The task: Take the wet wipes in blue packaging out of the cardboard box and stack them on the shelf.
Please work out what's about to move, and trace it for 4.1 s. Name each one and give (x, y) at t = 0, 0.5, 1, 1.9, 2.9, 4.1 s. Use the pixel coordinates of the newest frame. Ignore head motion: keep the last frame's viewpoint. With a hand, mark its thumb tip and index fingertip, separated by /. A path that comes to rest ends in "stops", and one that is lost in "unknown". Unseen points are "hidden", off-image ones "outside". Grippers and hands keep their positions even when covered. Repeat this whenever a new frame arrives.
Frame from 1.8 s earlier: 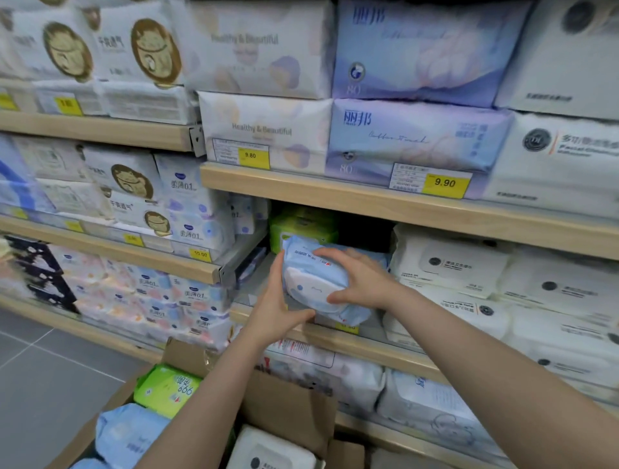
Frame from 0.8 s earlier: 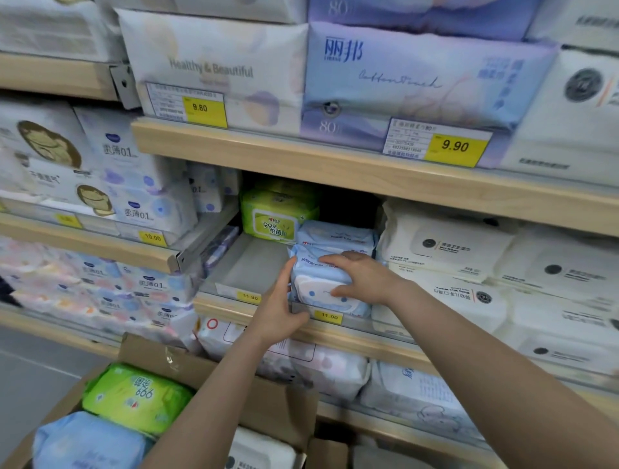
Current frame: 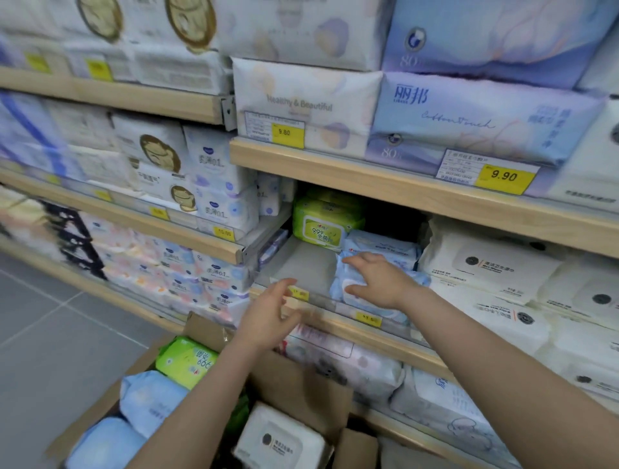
blue wet wipes pack: (153, 401) (153, 401) (153, 401) (156, 404) outside outside
left hand: (302, 313)/(296, 281) outside/(93, 445) outside outside/(85, 454) outside outside/(8, 459)
right hand: (344, 286)/(343, 256) (218, 366)/(213, 334) (166, 443)/(166, 400) (174, 418)/(161, 363) outside/(64, 431) outside/(94, 404)

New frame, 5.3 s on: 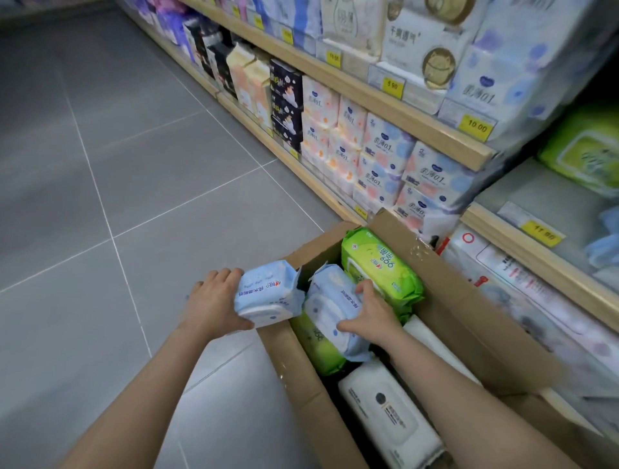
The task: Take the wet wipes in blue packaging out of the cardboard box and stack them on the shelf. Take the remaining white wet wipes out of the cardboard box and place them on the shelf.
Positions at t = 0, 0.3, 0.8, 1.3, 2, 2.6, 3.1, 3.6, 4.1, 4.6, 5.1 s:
blue wet wipes pack: (268, 293) (301, 272) (444, 231) (486, 248) (511, 243) (549, 250) outside outside outside outside outside
blue wet wipes pack: (337, 309) (417, 288) outside outside outside outside outside stops
left hand: (254, 326)/(243, 278) (287, 312)/(277, 261) (435, 283)/(437, 207) (475, 292)/(482, 226) (516, 280)/(509, 218) (548, 288)/(571, 216) outside outside outside outside (472, 264)/(454, 232)
right hand: (339, 326)/(356, 294) (418, 309)/(435, 263) outside outside outside outside outside outside outside outside outside

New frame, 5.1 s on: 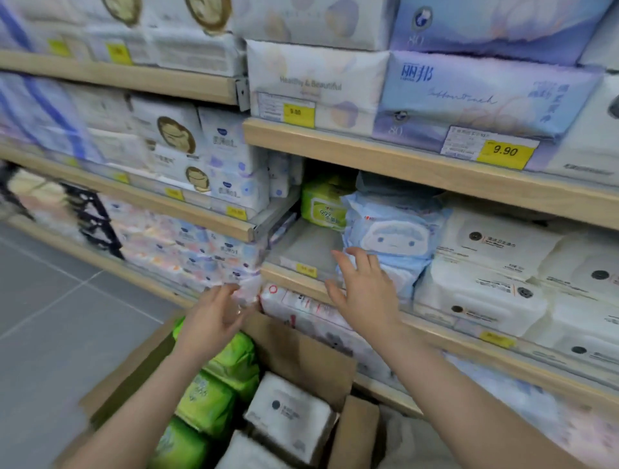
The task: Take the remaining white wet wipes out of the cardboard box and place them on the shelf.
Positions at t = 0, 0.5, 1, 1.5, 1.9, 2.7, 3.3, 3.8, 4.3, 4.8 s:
white wet wipes pack: (250, 455) (250, 455) outside (237, 465) (223, 424) (318, 370) (366, 351) (361, 352) (375, 354) (477, 342)
white wet wipes pack: (290, 416) (290, 416) (290, 416) (290, 416) (290, 416) (290, 416) (291, 413) (285, 425) (279, 425) (304, 359)
left hand: (252, 312)/(239, 291) outside/(163, 459) (169, 465)/(169, 445) (172, 464)/(169, 443) (233, 407)/(227, 375) (297, 374)/(286, 322) (286, 456)/(306, 385) (279, 438)/(303, 391) outside/(288, 408) (305, 405)/(312, 338)
right hand: (328, 283)/(335, 256) (241, 434)/(252, 408) outside/(239, 454) outside/(243, 421) (250, 455)/(227, 364) (325, 389)/(317, 312) (370, 372)/(377, 319) (368, 373)/(374, 319) (378, 377)/(384, 314) (478, 371)/(497, 284)

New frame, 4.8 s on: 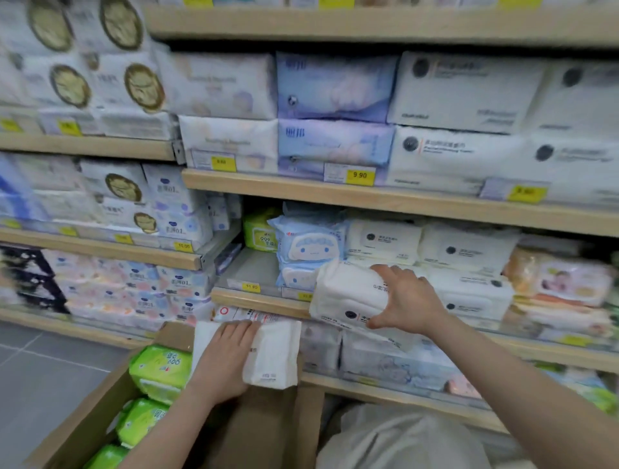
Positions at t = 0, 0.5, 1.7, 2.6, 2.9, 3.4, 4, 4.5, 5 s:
white wet wipes pack: (358, 302) (382, 252) (376, 253) stops
white wet wipes pack: (248, 353) (278, 302) (353, 295) (409, 309) (458, 301) (478, 261) (478, 261) (485, 257) (485, 257)
left hand: (251, 389)/(253, 335) (285, 331)/(286, 282) (361, 323)/(362, 269) (398, 329)/(379, 283) (436, 296)/(413, 256) (399, 270)/(396, 242) (400, 276)/(397, 243) (401, 258)/(392, 241) (226, 313)/(218, 296)
right hand: (363, 323)/(370, 263) (392, 277)/(391, 231) (374, 306)/(389, 271) (412, 335)/(396, 267) (463, 324)/(442, 262) (491, 277)/(471, 238) (477, 290)/(474, 242) (470, 279)/(471, 254) (306, 283)/(301, 258)

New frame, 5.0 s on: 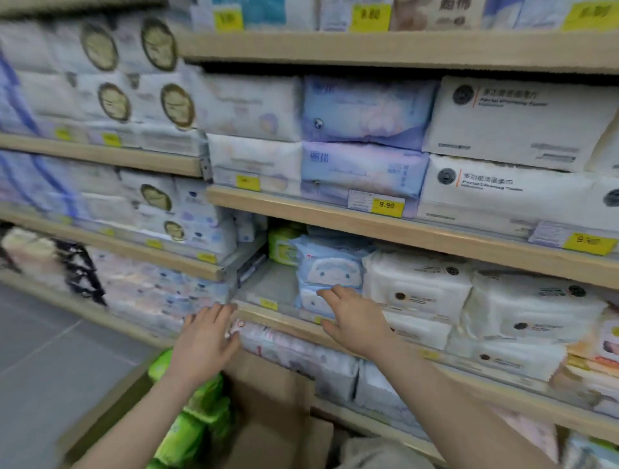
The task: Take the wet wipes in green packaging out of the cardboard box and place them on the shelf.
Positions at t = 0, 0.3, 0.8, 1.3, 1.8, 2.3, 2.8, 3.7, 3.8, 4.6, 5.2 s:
green wet wipes pack: (184, 377) (184, 377) (184, 377) (177, 378) (202, 365) (214, 359) (219, 360) (220, 333) (221, 318) (233, 266) (266, 267)
green wet wipes pack: hidden outside outside outside outside outside outside (148, 434) (154, 412) (183, 342) (183, 348)
left hand: (237, 338)/(232, 317) (136, 401)/(130, 383) outside outside/(101, 453) (169, 466)/(135, 437) outside/(133, 453) outside (159, 433)/(124, 392) (160, 402)/(124, 362) (191, 332)/(163, 295) (191, 338)/(168, 297)
right hand: (321, 316)/(319, 287) (232, 348)/(225, 322) (190, 394)/(194, 358) (178, 409)/(179, 362) (207, 382)/(207, 341) (221, 375)/(221, 335) (227, 377)/(226, 336) (232, 352)/(228, 307) (234, 337)/(230, 293) (243, 289)/(242, 238) (266, 272)/(244, 247)

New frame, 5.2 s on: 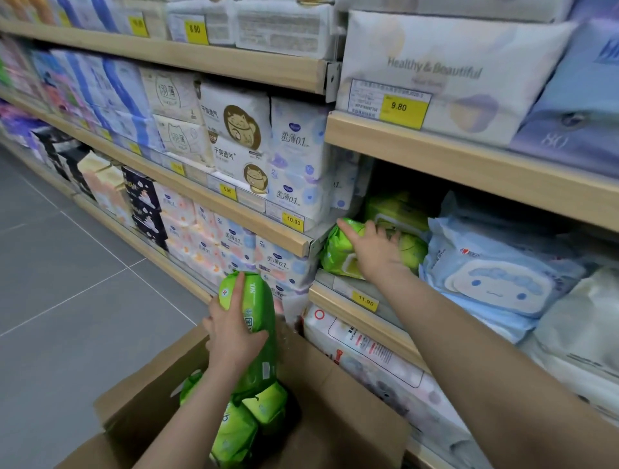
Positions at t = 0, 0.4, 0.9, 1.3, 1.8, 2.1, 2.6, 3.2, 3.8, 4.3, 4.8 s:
green wet wipes pack: (372, 251) (375, 251) (385, 239) (394, 242) (394, 242) (394, 242) (394, 242) hidden hidden hidden hidden
green wet wipes pack: (248, 332) (254, 328) (258, 327) (264, 349) (344, 388) (376, 400) (386, 343) (423, 339) (375, 297) (359, 221) (361, 245)
left hand: (263, 329)/(240, 269) (268, 327)/(247, 268) (268, 328)/(252, 268) (276, 353)/(269, 276) (352, 399)/(369, 272) (399, 421)/(375, 273) (409, 395)/(338, 285) (426, 392)/(385, 319) (384, 346)/(345, 282) (314, 290)/(302, 221) (312, 290)/(302, 222)
right hand: (367, 257)/(342, 217) (372, 274)/(338, 241) (386, 259)/(352, 224) (362, 298)/(337, 259) (363, 348)/(387, 274) (380, 353)/(394, 281) (382, 298)/(406, 266) (427, 337)/(432, 250) (376, 321)/(393, 240) (355, 248)/(386, 181) (369, 260)/(374, 201)

